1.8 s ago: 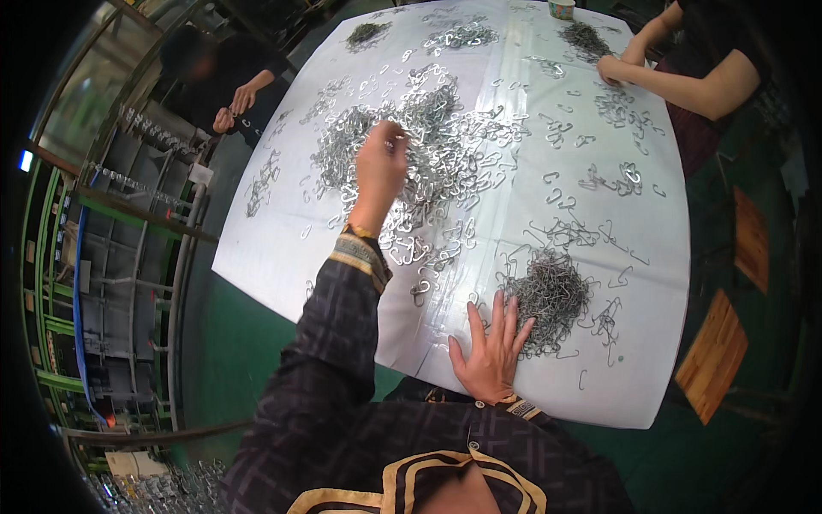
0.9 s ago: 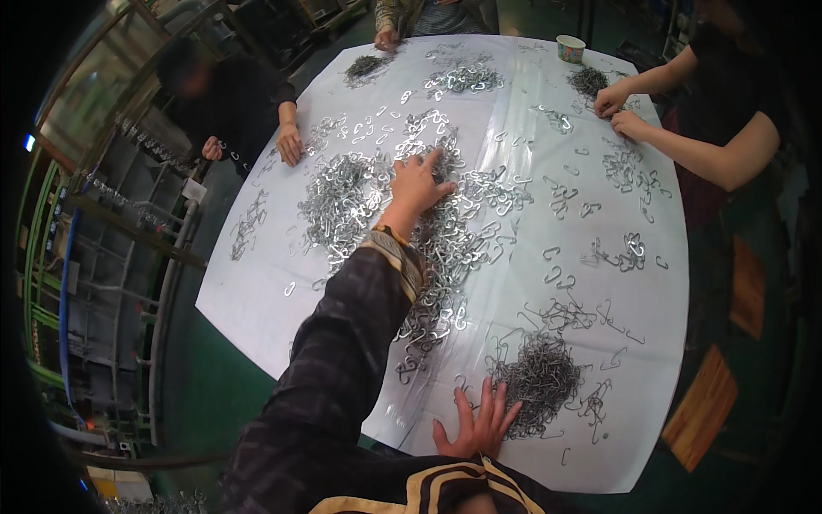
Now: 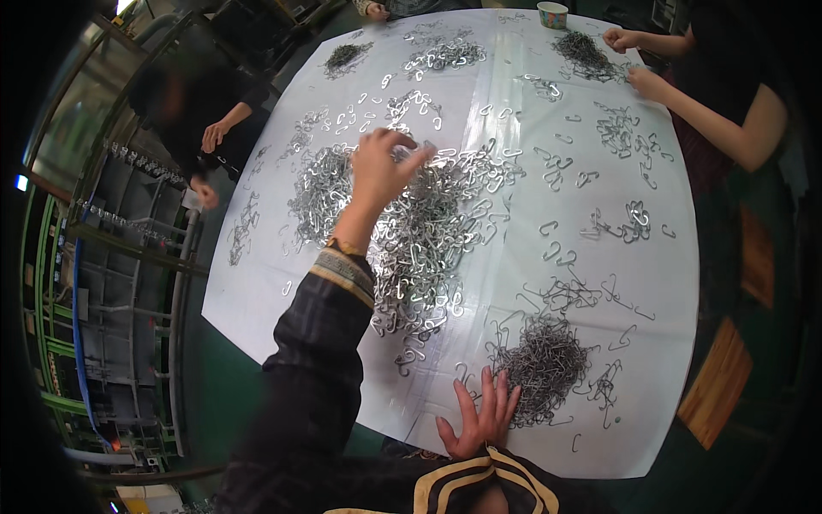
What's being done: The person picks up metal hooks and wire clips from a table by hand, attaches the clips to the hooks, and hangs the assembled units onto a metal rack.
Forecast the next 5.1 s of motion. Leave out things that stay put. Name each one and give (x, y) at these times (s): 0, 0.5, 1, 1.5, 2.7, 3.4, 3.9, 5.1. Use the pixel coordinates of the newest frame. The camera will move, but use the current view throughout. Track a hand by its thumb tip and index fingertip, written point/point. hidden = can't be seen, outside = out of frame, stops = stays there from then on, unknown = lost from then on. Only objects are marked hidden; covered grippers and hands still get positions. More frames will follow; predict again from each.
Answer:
clump of silver metal hooks: hidden hidden hidden (380, 155) (413, 133) (371, 189) hidden hidden
left hand: (416, 155)/(398, 143) (427, 159)/(403, 139) (402, 153)/(381, 149) (401, 176)/(379, 166) (442, 160)/(411, 121) (370, 188)/(356, 168) (410, 248)/(397, 217) (359, 279)/(354, 277)

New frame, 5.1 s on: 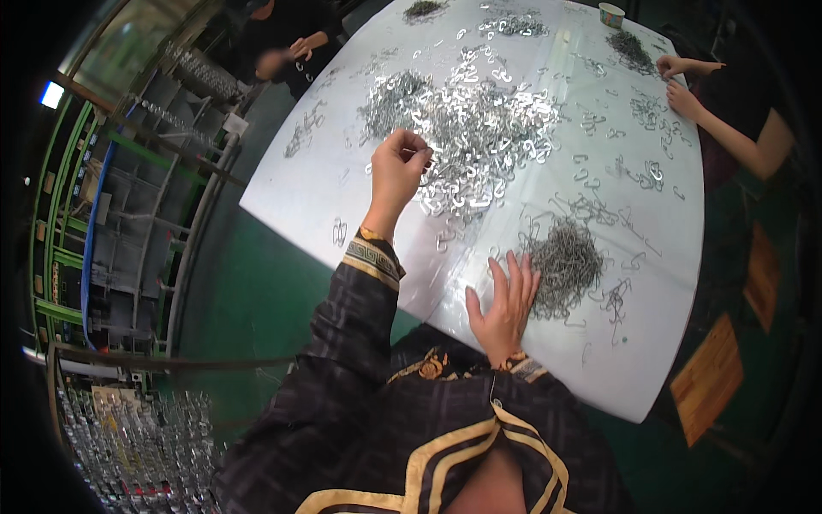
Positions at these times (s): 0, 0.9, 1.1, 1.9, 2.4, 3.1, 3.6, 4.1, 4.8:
silver metal hook: (424, 157) (437, 258) (432, 253) (426, 262) (454, 248) (465, 246) (448, 244) (452, 260) (451, 248)
left hand: (429, 154)/(426, 151) (433, 250)/(428, 242) (431, 247)/(426, 239) (429, 248)/(429, 240) (454, 237)/(458, 232) (461, 226)/(457, 236) (451, 227)/(449, 251) (460, 245)/(455, 264) (457, 238)/(451, 256)
right hand: (472, 290)/(494, 262) (475, 243)/(458, 247) (474, 243)/(461, 244) (460, 254)/(461, 252) (490, 232)/(494, 232) (489, 231)/(489, 228) (480, 237)/(483, 235) (481, 242)/(485, 244) (485, 232)/(484, 234)

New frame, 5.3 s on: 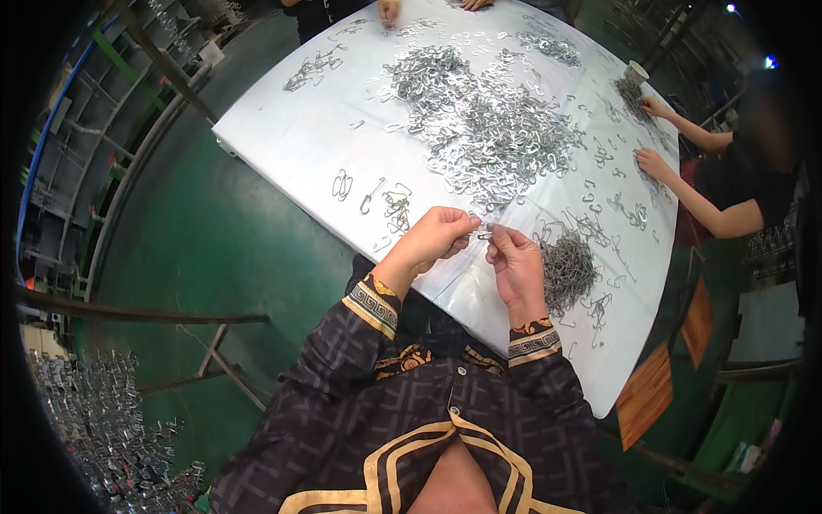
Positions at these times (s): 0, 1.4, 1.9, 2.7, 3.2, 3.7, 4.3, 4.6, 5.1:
silver metal hook: (484, 231) (512, 253) stops
metal hook with wire clip: (370, 198) (370, 198) (370, 198) (373, 190) (374, 172) (422, 240) (476, 261) (508, 278) (548, 320)
left hand: (480, 219)/(470, 235) (487, 264)/(485, 256) (479, 265)/(479, 258) (375, 190)/(368, 189) (371, 164)/(369, 166) (417, 240)/(415, 239) (465, 270)/(463, 269) (488, 292)/(489, 283) (493, 232)/(504, 207)
right hand: (497, 228)/(491, 226) (526, 253)/(559, 225) (534, 244)/(568, 222) (505, 292)/(528, 266) (495, 282)/(505, 265) (471, 226)/(474, 221) (486, 252)/(487, 252) (511, 281)/(514, 279) (564, 313)/(568, 313)

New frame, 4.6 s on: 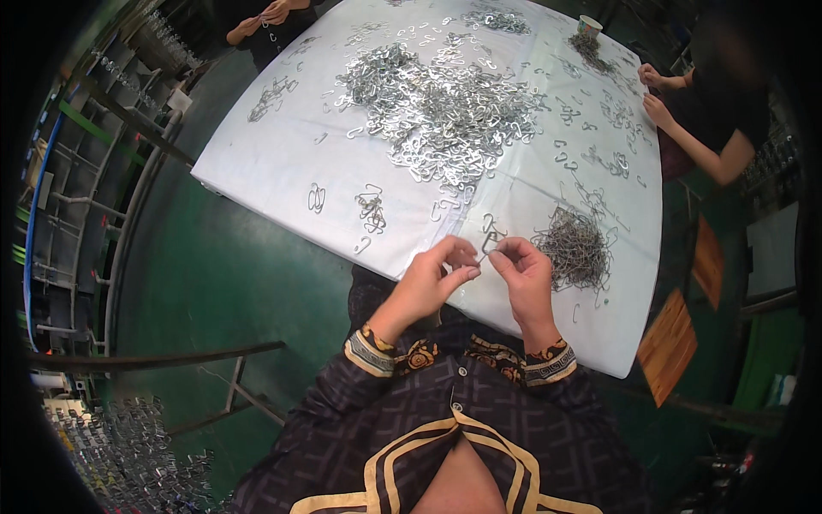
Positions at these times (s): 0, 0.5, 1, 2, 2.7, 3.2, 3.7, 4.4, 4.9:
metal hook with wire clip: (485, 252) (534, 285) (595, 279) (569, 288) (591, 271) (575, 270) (551, 272) (443, 298) (429, 316)
thin wire clip: hidden hidden hidden hidden (524, 270) (490, 271) (471, 259) (432, 291) (425, 310)
left hand: (471, 270)/(470, 261) (470, 212)/(475, 185) (476, 233)/(478, 231) (465, 225)/(461, 222) (508, 276)/(518, 271) (477, 276)/(482, 274) (470, 256)/(469, 254) (427, 287)/(428, 285) (418, 304)/(419, 302)
right hand: (491, 254)/(493, 252) (550, 274)/(555, 274) (588, 272)/(591, 272) (562, 285)/(566, 285) (587, 268)/(593, 267) (569, 269)/(573, 267) (545, 271)/(550, 269) (449, 309)/(456, 302) (441, 321)/(443, 312)

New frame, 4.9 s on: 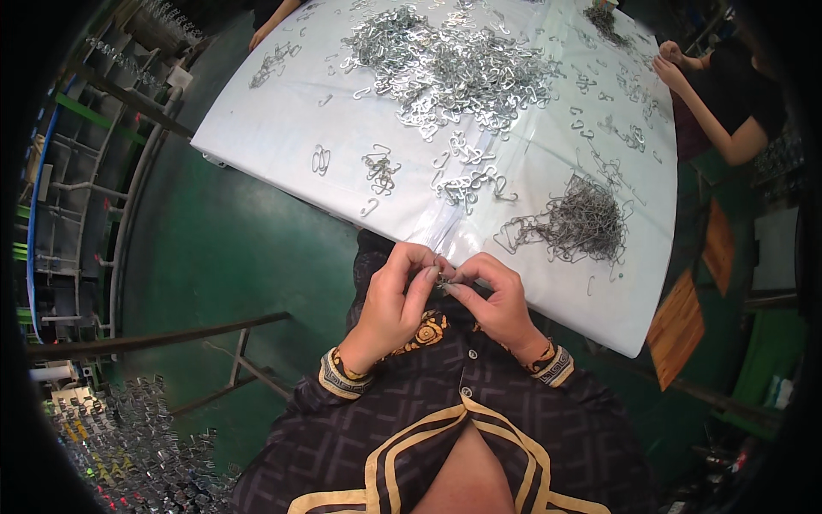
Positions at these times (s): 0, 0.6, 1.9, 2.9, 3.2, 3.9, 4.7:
metal hook with wire clip: (442, 281) (433, 283) (457, 245) (447, 243) (453, 251) (450, 238) (417, 254)
silver metal hook: hidden (503, 194) (484, 244) (476, 240) (472, 249) (468, 236) (428, 261)
left hand: (430, 269)/(431, 266) (424, 288)/(427, 284) (443, 244)/(444, 246) (443, 245)/(441, 245) (451, 249)/(449, 250) (447, 242)/(449, 233) (394, 215)/(419, 222)
right hand: (453, 288)/(456, 278) (514, 200)/(516, 194) (497, 236)/(501, 253) (491, 222)/(493, 233) (476, 224)/(484, 237) (476, 235)/(474, 234) (431, 273)/(432, 247)

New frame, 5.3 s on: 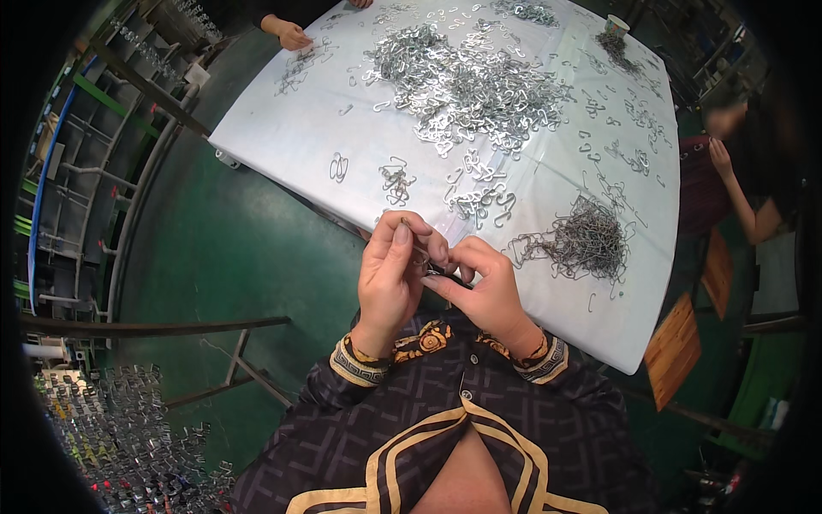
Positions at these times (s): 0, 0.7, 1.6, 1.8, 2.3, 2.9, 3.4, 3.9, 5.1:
metal hook with wire clip: (425, 263) (427, 259) (424, 282) (425, 289) (426, 292) (456, 281) (451, 288) (460, 300) (452, 303)
silver metal hook: hidden (506, 215) (506, 215) (506, 215) (503, 218) (460, 268) (457, 282) hidden hidden
thin wire clip: hidden hidden hidden hidden hidden hidden (511, 255) (517, 253) (485, 241)
left hand: (398, 226)/(422, 228) (404, 235)/(428, 239) (418, 283)/(420, 270) (417, 286)/(419, 280) (421, 286)/(420, 284) (452, 292)/(446, 287) (435, 291)/(438, 279) (497, 268)/(498, 263) (483, 240)/(481, 240)
right hand: (427, 282)/(438, 261) (423, 274)/(433, 249) (429, 282)/(426, 277) (432, 287)/(427, 281) (504, 220)/(518, 213) (465, 264)/(470, 259) (452, 294)/(456, 286) (459, 304)/(465, 298) (454, 305)/(457, 295)

